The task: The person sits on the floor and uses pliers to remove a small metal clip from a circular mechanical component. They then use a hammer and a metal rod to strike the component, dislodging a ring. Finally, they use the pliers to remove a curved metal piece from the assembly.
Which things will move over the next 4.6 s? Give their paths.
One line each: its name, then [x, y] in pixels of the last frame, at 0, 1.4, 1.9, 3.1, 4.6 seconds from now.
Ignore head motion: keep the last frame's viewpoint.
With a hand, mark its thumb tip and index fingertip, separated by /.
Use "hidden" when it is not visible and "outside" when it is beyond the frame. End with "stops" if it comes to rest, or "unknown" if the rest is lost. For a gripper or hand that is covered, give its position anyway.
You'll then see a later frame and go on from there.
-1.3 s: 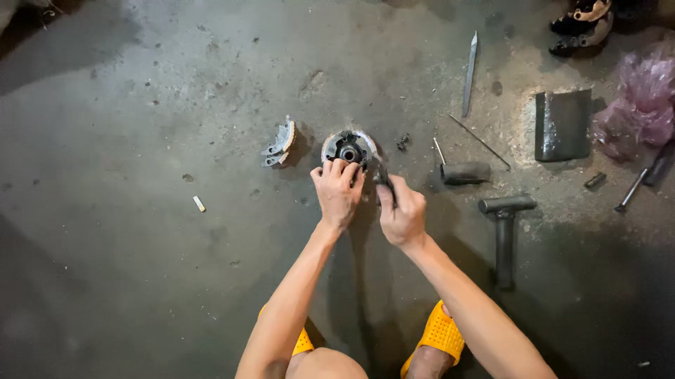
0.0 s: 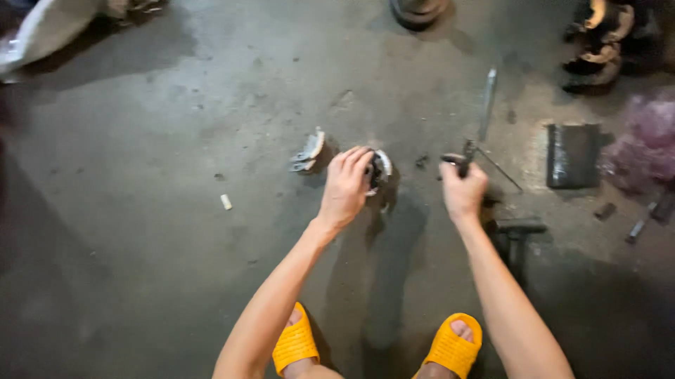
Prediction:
round centrifugal clutch assembly: [367, 172] [371, 158] [371, 158] [371, 158] [364, 161]
metal pliers: [462, 162] [401, 196] [398, 198] [392, 206] [392, 151]
left hand: [370, 173]/[373, 149] [385, 185]/[386, 172] [389, 194]/[387, 176] [390, 188]/[395, 176] [359, 192]/[338, 169]
right hand: [442, 165]/[446, 165] [412, 201]/[402, 200] [403, 203]/[395, 202] [382, 206]/[382, 215] [388, 159]/[392, 167]

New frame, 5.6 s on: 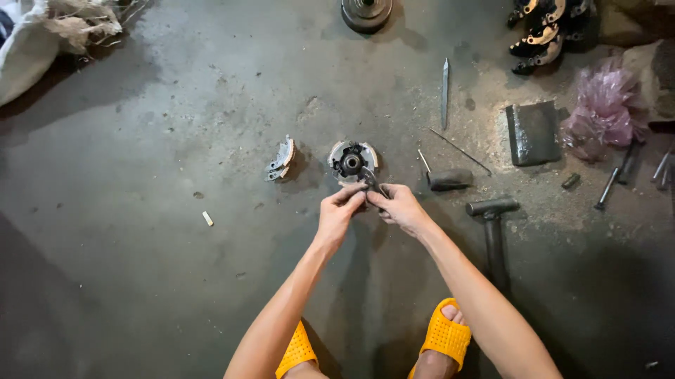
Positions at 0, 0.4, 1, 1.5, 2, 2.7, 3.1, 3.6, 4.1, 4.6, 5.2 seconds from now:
round centrifugal clutch assembly: [353, 163] [353, 163] [353, 163] [353, 163] [353, 163] [349, 165] [350, 165] [347, 168] [361, 176] [368, 199] [381, 205]
metal pliers: [374, 184] [386, 186] [364, 205] [366, 206] [382, 201] [385, 195] [377, 185] [366, 184] [394, 135] stops
thin metal rod: [461, 152] [461, 152] [461, 152] [461, 152] [461, 152] [461, 152] [461, 152] [461, 152] [468, 167] [392, 200] [386, 215]
small dark metal clip: [364, 186] [344, 173] [351, 193] [353, 197] [349, 182] [357, 178] hidden hidden hidden hidden hidden
left hand: [363, 196]/[363, 185] [345, 179]/[341, 168] [357, 208]/[360, 193] [363, 210]/[363, 192] [350, 186]/[349, 182] [356, 181]/[354, 180] [358, 182]/[355, 180] [356, 185]/[354, 184] [362, 204]/[350, 152] [363, 217]/[341, 182] [372, 210]/[360, 190]
right hand: [364, 190]/[376, 202] [385, 190]/[382, 202] [372, 217]/[381, 230] [368, 220]/[374, 228] [377, 201]/[381, 200] [376, 197]/[375, 199] [375, 185]/[373, 204] [368, 194]/[375, 203] [463, 178]/[481, 163] [399, 201]/[406, 200] [396, 217]/[395, 218]

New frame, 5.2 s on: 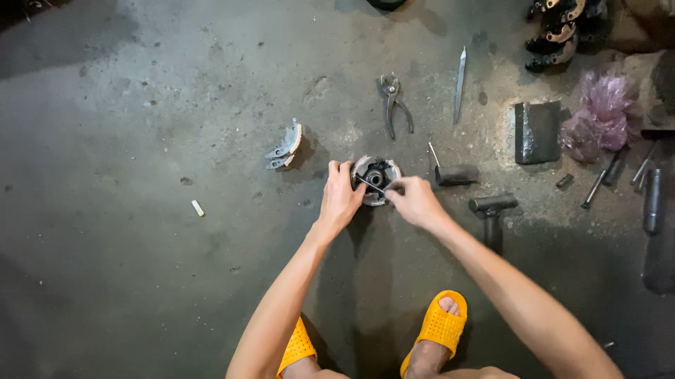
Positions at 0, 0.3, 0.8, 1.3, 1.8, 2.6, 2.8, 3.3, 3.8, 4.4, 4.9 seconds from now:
round centrifugal clutch assembly: [376, 180] [378, 179] [369, 183] [379, 189] [378, 176] [382, 182] [381, 181] [379, 192] [381, 181] [387, 183] [396, 186]
thin metal rod: [380, 191] [376, 191] [385, 187] [394, 182] [404, 177] [379, 193] [379, 193] hidden hidden [418, 180] [407, 182]
left hand: [364, 186]/[352, 165] [366, 185]/[354, 167] [368, 186]/[355, 176] [374, 190]/[363, 179] [388, 212]/[358, 184] [369, 186]/[357, 169] [370, 184]/[358, 170] [364, 185]/[359, 178] [370, 178]/[361, 171] [380, 200]/[363, 188] [384, 204]/[373, 193]
right hand: [388, 193]/[387, 194] [385, 200]/[380, 192] [381, 189]/[379, 189] [394, 170]/[396, 172] [413, 177]/[412, 178] [386, 203]/[382, 197] [388, 200]/[383, 196] [372, 190]/[371, 191] [399, 161]/[399, 165] [423, 182]/[425, 182] [411, 182]/[412, 184]

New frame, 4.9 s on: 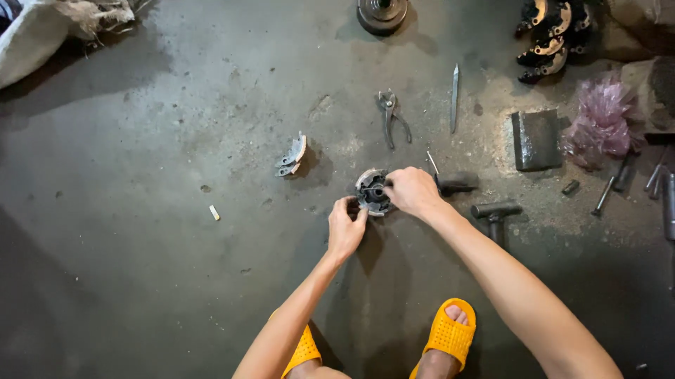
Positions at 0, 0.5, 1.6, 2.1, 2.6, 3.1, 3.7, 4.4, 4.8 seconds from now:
round centrifugal clutch assembly: [377, 193] [382, 199] [379, 200] [383, 202] [363, 191] [364, 192] [363, 188] stops
metal pliers: [392, 116] [392, 116] [392, 116] [388, 122] [410, 168] [394, 187] [412, 173] [405, 184] [389, 183]
thin metal rod: [384, 187] [377, 209] hidden [447, 156] stops
left hand: [366, 210]/[356, 200] [369, 204]/[359, 192] [366, 204]/[352, 196] [384, 230]/[380, 180] [378, 217]/[359, 166] [376, 204]/[359, 168] [374, 203]/[361, 167] [346, 213]/[357, 160] [368, 197]/[348, 162]
right hand: [389, 188]/[391, 191] [384, 220]/[378, 213] [403, 154]/[404, 153] [382, 146]/[398, 118] [411, 174]/[407, 161] [398, 183]/[388, 182] [417, 165]/[401, 164] [408, 180]/[400, 177] [390, 181]/[385, 178]

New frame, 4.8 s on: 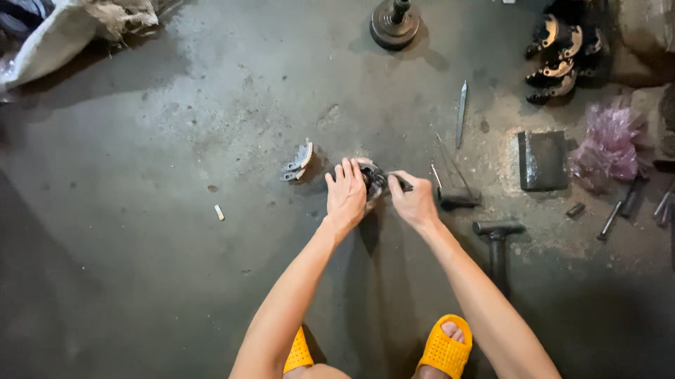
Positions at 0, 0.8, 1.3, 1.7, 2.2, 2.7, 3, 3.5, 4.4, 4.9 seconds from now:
round centrifugal clutch assembly: [364, 183] [362, 175] [364, 171] [360, 158] [403, 42] [404, 49] stops
metal pliers: [392, 182] [404, 164] [413, 167] [395, 199] [387, 202] stops
left hand: [371, 197]/[351, 161] [377, 203]/[349, 155] [374, 198]/[353, 151] [367, 186]/[350, 138] [408, 105]/[403, 56] [360, 111]/[345, 92] [352, 125]/[344, 116] [347, 143]/[337, 130] [274, 160]/[272, 153] [177, 147]/[181, 133]
right hand: [393, 180]/[388, 177] [405, 158]/[394, 152] [400, 173]/[406, 187] [387, 203]/[409, 195] [390, 198]/[389, 197] [391, 119]/[397, 100] [396, 83]/[396, 77] [367, 149]/[365, 147] [367, 137]/[371, 134] [301, 122]/[301, 119]

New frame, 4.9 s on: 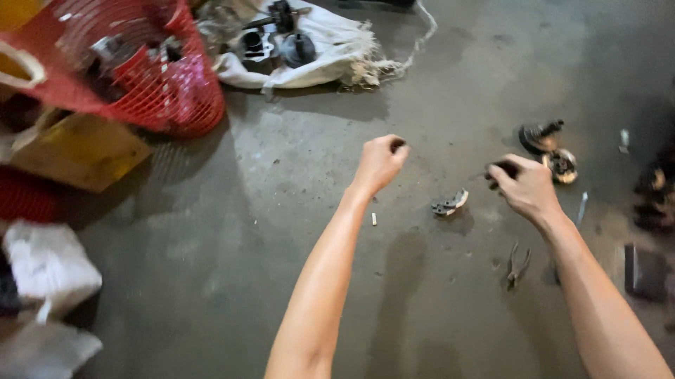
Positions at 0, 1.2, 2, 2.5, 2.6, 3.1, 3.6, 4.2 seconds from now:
left hand: [404, 149]/[403, 143] [349, 182]/[342, 180] [370, 165]/[365, 164] [343, 167]/[339, 166] [358, 163]/[356, 161] [382, 137]/[379, 128] [390, 139]/[386, 136] [317, 102]/[316, 100]
right hand: [493, 171]/[490, 170] [491, 185]/[494, 189] [435, 212]/[441, 207] [405, 151]/[404, 148] [422, 136]/[419, 137] [414, 156]/[410, 156] [432, 169]/[425, 169] [425, 102]/[422, 90]

